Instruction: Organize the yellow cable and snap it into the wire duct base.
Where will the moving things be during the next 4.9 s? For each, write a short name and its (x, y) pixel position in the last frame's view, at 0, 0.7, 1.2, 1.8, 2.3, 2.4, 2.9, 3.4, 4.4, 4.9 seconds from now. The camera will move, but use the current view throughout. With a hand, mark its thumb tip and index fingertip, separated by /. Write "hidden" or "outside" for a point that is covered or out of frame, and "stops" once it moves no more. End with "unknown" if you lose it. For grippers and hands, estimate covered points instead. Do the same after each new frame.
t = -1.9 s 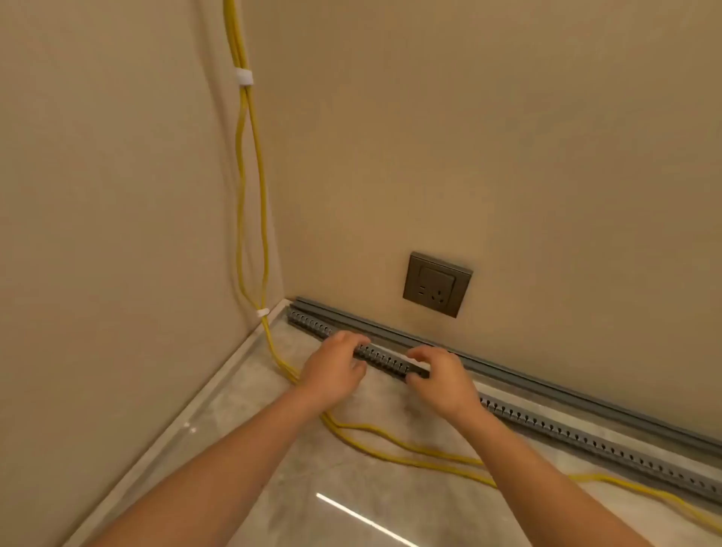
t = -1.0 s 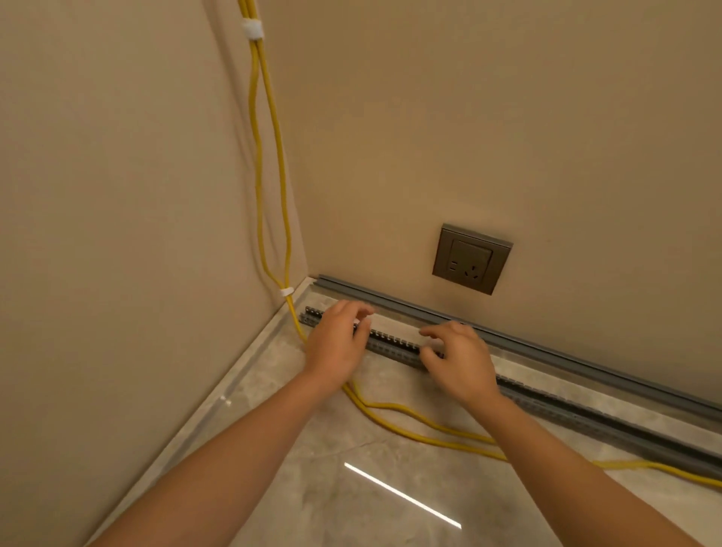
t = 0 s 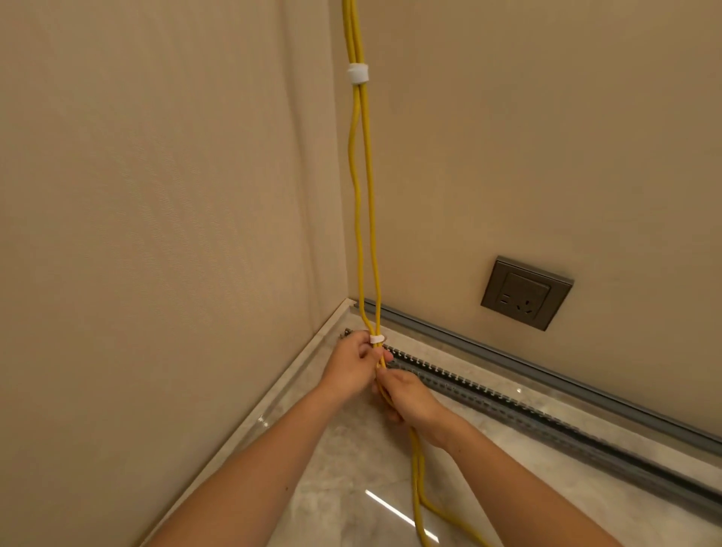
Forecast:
yellow cable bundle: (389, 397) (398, 366) (391, 343) (386, 351) (387, 354) (385, 353) (385, 357) (387, 356) (431, 371) (423, 366)
left hand: (376, 347)/(382, 341) (365, 333)/(365, 346) (350, 315)/(349, 323) (348, 318)/(346, 315) (335, 321)/(338, 319) (332, 320)/(334, 317) (344, 329)/(339, 318) (347, 329)/(343, 324) (427, 387)/(416, 344) (418, 388)/(422, 359)
right hand: (378, 363)/(375, 391) (417, 370)/(403, 386) (417, 343)/(412, 339) (412, 361)/(403, 353) (404, 356)/(399, 347) (408, 366)/(399, 351) (422, 369)/(406, 363) (420, 370)/(402, 357) (464, 371)/(447, 371) (442, 366)/(425, 359)

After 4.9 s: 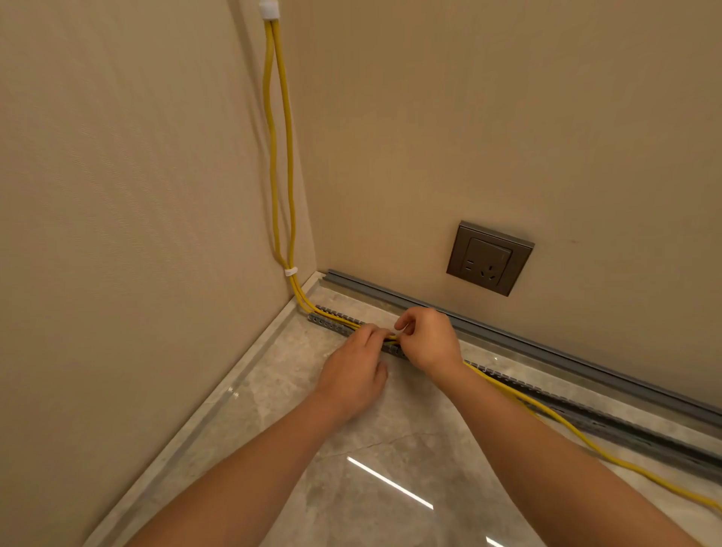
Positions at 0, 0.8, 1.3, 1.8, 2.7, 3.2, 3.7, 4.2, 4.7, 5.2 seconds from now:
yellow cable bundle: (391, 336) (421, 352) (427, 357) (431, 359) (478, 372) (485, 373) (512, 382) (530, 395) (567, 404) (568, 404)
left hand: (386, 358)/(391, 329) (392, 363)/(388, 340) (403, 375)/(397, 336) (415, 376)/(405, 347) (460, 384)/(443, 365) (461, 390)/(446, 370) (496, 416)/(501, 401) (516, 402)/(507, 385) (512, 388)/(521, 385) (512, 389)/(516, 388)
right hand: (410, 336)/(394, 330) (448, 364)/(466, 371) (473, 359)/(470, 359) (475, 360)/(469, 360) (520, 362)/(535, 395) (524, 370)/(534, 376) (525, 381)/(528, 385) (535, 396)/(544, 381) (615, 423)/(613, 417) (615, 395)/(606, 401)

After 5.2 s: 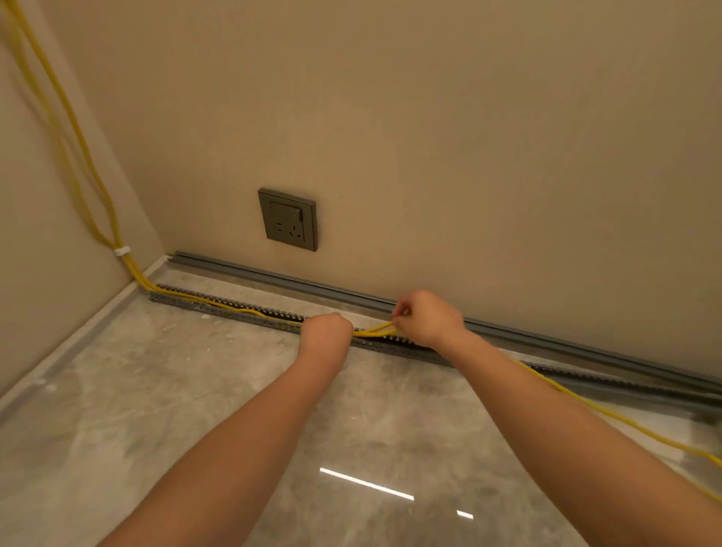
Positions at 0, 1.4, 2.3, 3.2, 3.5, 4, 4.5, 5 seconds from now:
yellow cable bundle: (370, 333) (415, 346) (420, 349) (474, 357) (481, 359) (477, 363) (434, 351) (445, 356)
left hand: (328, 329)/(337, 330) (379, 343)/(385, 338) (379, 344)/(383, 345) (441, 354)/(442, 352) (443, 352)/(444, 350) (438, 353)/(438, 353) (487, 365)/(484, 359) (492, 362)/(493, 356)
right hand: (399, 318)/(394, 324) (443, 337)/(456, 348) (468, 344)/(458, 347) (497, 343)/(505, 354) (502, 357)/(513, 365) (513, 350)/(503, 347) (509, 354)/(515, 356) (542, 353)/(551, 366)

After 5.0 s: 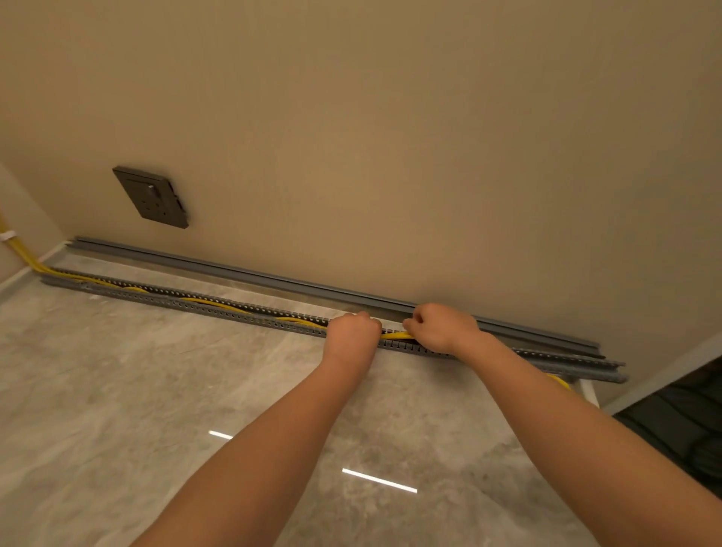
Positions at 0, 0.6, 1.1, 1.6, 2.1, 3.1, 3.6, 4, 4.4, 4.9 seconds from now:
yellow cable bundle: (310, 326) (307, 323) (307, 322) (311, 322) (312, 324) (323, 325) (328, 326) stops
left hand: (356, 330)/(364, 326) (352, 337)/(363, 331) (396, 349)/(406, 343) (393, 345)/(403, 340) (391, 341)/(401, 341) (466, 352)/(465, 345) stops
right hand: (406, 320)/(417, 332) (428, 331)/(425, 332) (426, 332)/(426, 334) (448, 329)/(467, 340) (480, 337)/(488, 338) (481, 343)/(483, 344) (507, 345)/(518, 359) (538, 348)/(556, 363) (541, 352)/(545, 363) (545, 343)/(539, 349)

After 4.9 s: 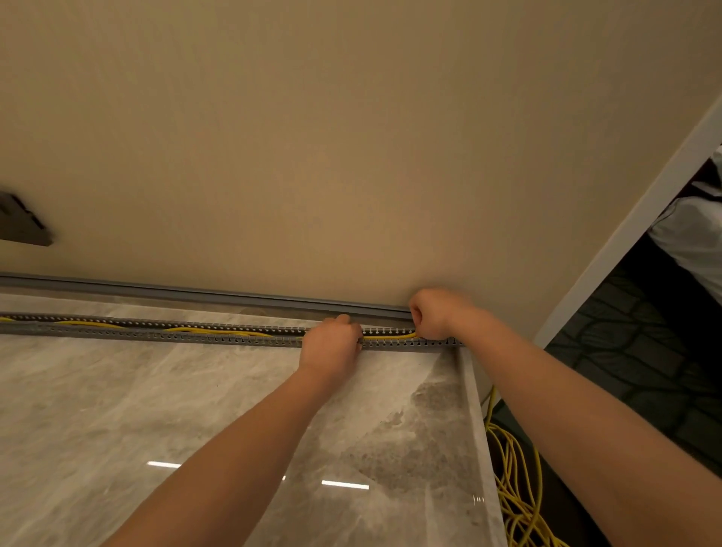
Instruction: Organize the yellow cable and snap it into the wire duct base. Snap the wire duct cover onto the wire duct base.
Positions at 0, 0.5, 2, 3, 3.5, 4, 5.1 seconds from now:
long gray wire duct cover: (147, 292) (147, 292) (147, 292) (147, 292) (146, 292) (150, 288) (148, 321)
left hand: (356, 337)/(356, 334) (395, 377)/(400, 366) (393, 335)/(400, 334) (402, 332)/(405, 329) (309, 323)/(310, 315) (292, 319)/(286, 312) (207, 333)/(219, 338)
right hand: (426, 321)/(421, 327) (425, 326)/(424, 327) (460, 328)/(462, 331) (446, 323)/(438, 318) (358, 312)/(360, 307) (353, 312)/(350, 310) (229, 350)/(232, 340)

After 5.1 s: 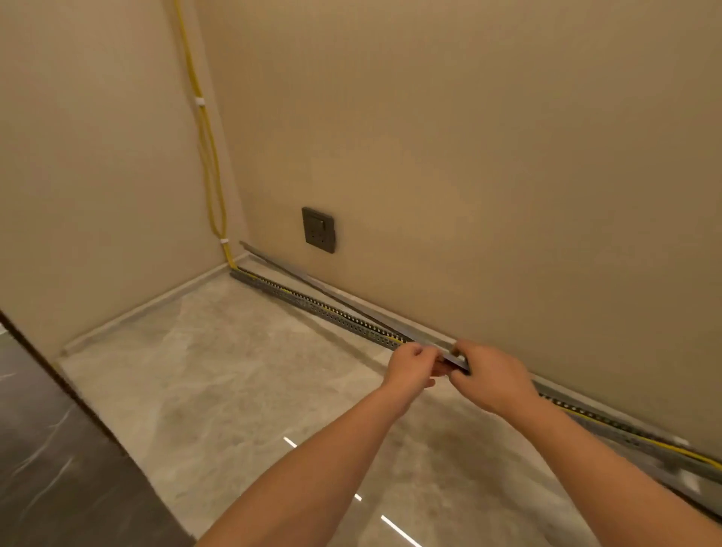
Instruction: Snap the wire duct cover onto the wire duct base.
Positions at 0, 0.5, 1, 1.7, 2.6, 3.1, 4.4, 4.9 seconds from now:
slotted gray wire duct base: (367, 332) (367, 332) (367, 332) (367, 332) (350, 322) (356, 324) (344, 318) (341, 316)
long gray wire duct cover: (389, 324) (368, 312) (345, 295) (367, 309) (348, 301) (342, 302) stops
left hand: (435, 348)/(440, 355) (292, 287)/(297, 286) (268, 259)/(271, 267) (239, 256)/(245, 263) (232, 272)/(233, 270) (234, 271)/(242, 273) (238, 267)/(246, 266) (234, 260)/(241, 262)
right hand: (452, 368)/(452, 361) (422, 345)/(434, 350) (408, 319)/(408, 319) (297, 287)/(297, 282) (266, 273)/(265, 263) (265, 273)/(266, 277) (242, 267)/(238, 262) (241, 260)/(238, 259)

